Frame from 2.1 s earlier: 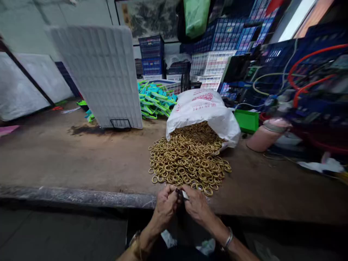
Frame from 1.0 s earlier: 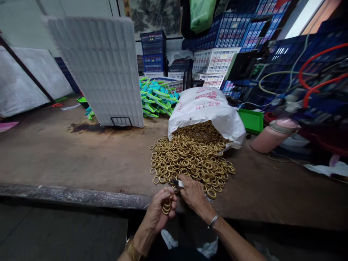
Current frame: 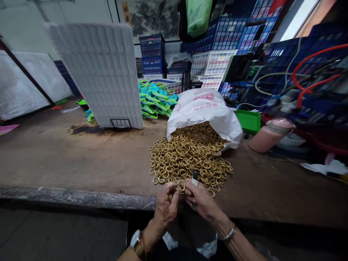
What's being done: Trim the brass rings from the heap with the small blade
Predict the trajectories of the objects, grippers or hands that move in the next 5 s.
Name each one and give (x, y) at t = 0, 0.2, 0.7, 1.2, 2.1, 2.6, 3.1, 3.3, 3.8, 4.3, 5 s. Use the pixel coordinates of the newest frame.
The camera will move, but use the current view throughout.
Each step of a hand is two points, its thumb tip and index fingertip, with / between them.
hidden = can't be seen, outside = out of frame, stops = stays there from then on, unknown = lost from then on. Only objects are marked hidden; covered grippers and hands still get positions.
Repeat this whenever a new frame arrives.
small blade with white-wrapped handle: (195, 179) (194, 180) (188, 184) (188, 184) (183, 195) (188, 192) (175, 194) (174, 191) (183, 190) stops
bunch of brass rings: (171, 195) (172, 198) (168, 196) hidden hidden (160, 203) (152, 198) (151, 200) (166, 208) (168, 210) (171, 213)
brass ring: (181, 187) (181, 187) (178, 190) (179, 190) (177, 195) hidden hidden hidden hidden hidden hidden
left hand: (178, 193)/(178, 186) (179, 196)/(178, 187) (180, 189)/(178, 193) (177, 190)/(179, 199) (179, 191)/(177, 200) (163, 185)/(164, 190) (153, 184)/(156, 186) (153, 186)/(153, 191) (168, 190)/(169, 190) (174, 194)/(175, 195) (174, 196)/(175, 203)
right hand: (182, 182)/(188, 188) (181, 182)/(187, 189) (178, 185)/(182, 193) (179, 185)/(183, 195) (190, 201)/(181, 195) (190, 195)/(185, 190) (182, 196)/(176, 187) (180, 194)/(177, 188) (180, 191)/(179, 190) (179, 192)/(178, 193) (175, 190)/(178, 198)

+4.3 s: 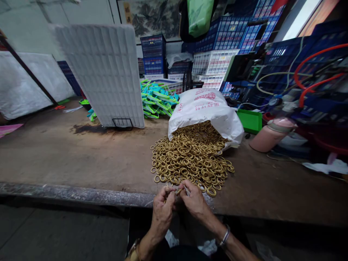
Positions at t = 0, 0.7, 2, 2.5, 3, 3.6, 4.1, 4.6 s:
small blade with white-wrapped handle: (186, 189) (185, 189) (177, 200) (164, 187) (168, 181) (191, 176) (194, 183) (189, 194)
bunch of brass rings: (170, 207) (173, 210) hidden (150, 221) (150, 205) hidden hidden hidden
brass ring: (178, 191) (177, 193) (170, 202) (156, 209) hidden hidden hidden hidden
brass ring: hidden hidden hidden hidden hidden (179, 179) (186, 186) (187, 192)
left hand: (176, 191)/(176, 192) (176, 193)/(177, 200) (171, 199)/(170, 208) (153, 201)/(158, 210) (154, 190)/(154, 196) (176, 176)/(177, 181) (187, 184)/(186, 192) (189, 189)/(186, 196)
right hand: (181, 190)/(180, 191) (177, 187)/(180, 195) (185, 204)/(178, 198) (174, 190)/(165, 179) (176, 185)/(167, 179) (181, 174)/(182, 182) (186, 180)/(188, 188) (195, 199)/(187, 197)

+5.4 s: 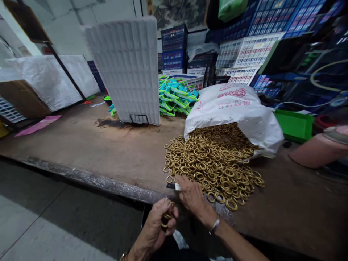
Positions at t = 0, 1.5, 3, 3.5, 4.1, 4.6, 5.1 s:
small blade with white-wrapped handle: (175, 186) (167, 183) (205, 192) (204, 200) (203, 203) (194, 205) (183, 194)
bunch of brass rings: (165, 220) (155, 205) hidden (182, 207) hidden hidden (167, 223)
brass ring: hidden hidden (189, 194) (193, 197) (196, 201) (191, 205) hidden
left hand: (170, 200)/(171, 210) (160, 193)/(160, 191) (187, 195)/(186, 202) (195, 203)/(195, 210) (195, 201)/(193, 210) (192, 206)/(188, 214) (171, 202)/(174, 212)
right hand: (183, 188)/(176, 179) (175, 185)/(172, 178) (193, 191)/(193, 190) (195, 195)/(194, 203) (201, 203)/(196, 205) (200, 214)/(191, 207) (193, 201)/(185, 190)

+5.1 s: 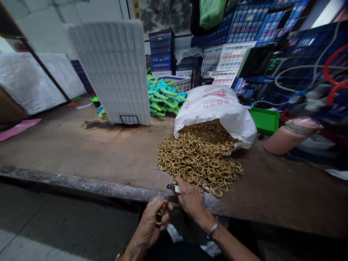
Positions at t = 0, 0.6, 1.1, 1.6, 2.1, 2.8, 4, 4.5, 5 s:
small blade with white-wrapped handle: (175, 188) (174, 188) (177, 185) (193, 182) (194, 183) (194, 183) (191, 188) (179, 190) (181, 189)
bunch of brass rings: (160, 215) (159, 207) (165, 198) (170, 190) (172, 196) (176, 206) (178, 211) hidden hidden
brass ring: hidden hidden hidden (181, 186) (183, 185) (183, 187) (189, 207) hidden hidden
left hand: (163, 196)/(167, 205) (163, 192)/(163, 198) (168, 192)/(168, 192) (180, 185)/(182, 188) (184, 185)/(185, 192) (181, 187)/(182, 193) (188, 207)/(186, 215) (191, 215)/(193, 221) (190, 213)/(193, 211)
right hand: (184, 194)/(177, 184) (186, 191)/(178, 186) (187, 188)/(181, 184) (183, 183)/(184, 189) (185, 182)/(187, 190) (185, 183)/(187, 191) (198, 195)/(190, 189) (187, 194)/(181, 187) (190, 195)/(184, 189)

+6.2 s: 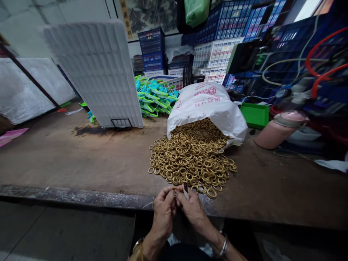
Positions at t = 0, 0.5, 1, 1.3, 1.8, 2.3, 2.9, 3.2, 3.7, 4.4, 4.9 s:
small blade with white-wrapped handle: (186, 191) (187, 190) (186, 193) (186, 194) (179, 200) (178, 187) (184, 182) (190, 182) (189, 185) (189, 186) (187, 190)
brass ring: (175, 192) (177, 192) (176, 195) (177, 194) (174, 198) (169, 202) (164, 207) hidden hidden hidden hidden
brass ring: hidden hidden hidden hidden hidden hidden hidden (177, 185) (178, 194) stops
left hand: (173, 190)/(175, 189) (176, 192)/(175, 196) (176, 195)/(177, 202) (174, 194)/(174, 200) (175, 196)/(174, 203) (168, 198)/(168, 203) (167, 192)/(168, 197) (174, 191)/(174, 185) (178, 194)/(180, 196) (174, 194)/(177, 199) (175, 195)/(177, 205)

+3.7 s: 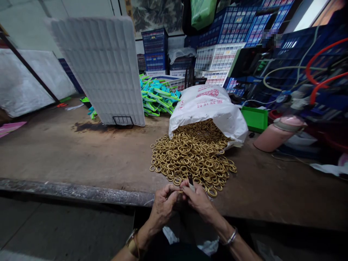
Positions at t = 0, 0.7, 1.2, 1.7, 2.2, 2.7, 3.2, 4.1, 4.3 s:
small blade with white-wrapped handle: (191, 183) (191, 184) (189, 188) (184, 194) (179, 197) (183, 190) (174, 187) (191, 184) (194, 187)
brass ring: (180, 191) (179, 191) (178, 192) (178, 191) (174, 197) (173, 213) (162, 212) hidden hidden
left hand: (181, 191)/(183, 193) (177, 191)/(179, 197) (177, 192)/(179, 202) (176, 190)/(177, 198) (177, 193)/(175, 203) (171, 210)/(173, 217) (164, 202)/(163, 207) (179, 197)/(184, 195) (184, 198)/(188, 201)
right hand: (181, 186)/(182, 190) (180, 186)/(182, 195) (179, 188)/(182, 195) (182, 194)/(180, 198) (186, 201)/(180, 196) (191, 199)/(184, 194) (184, 190)/(179, 181) (184, 191)/(185, 194) (185, 190)/(186, 198)

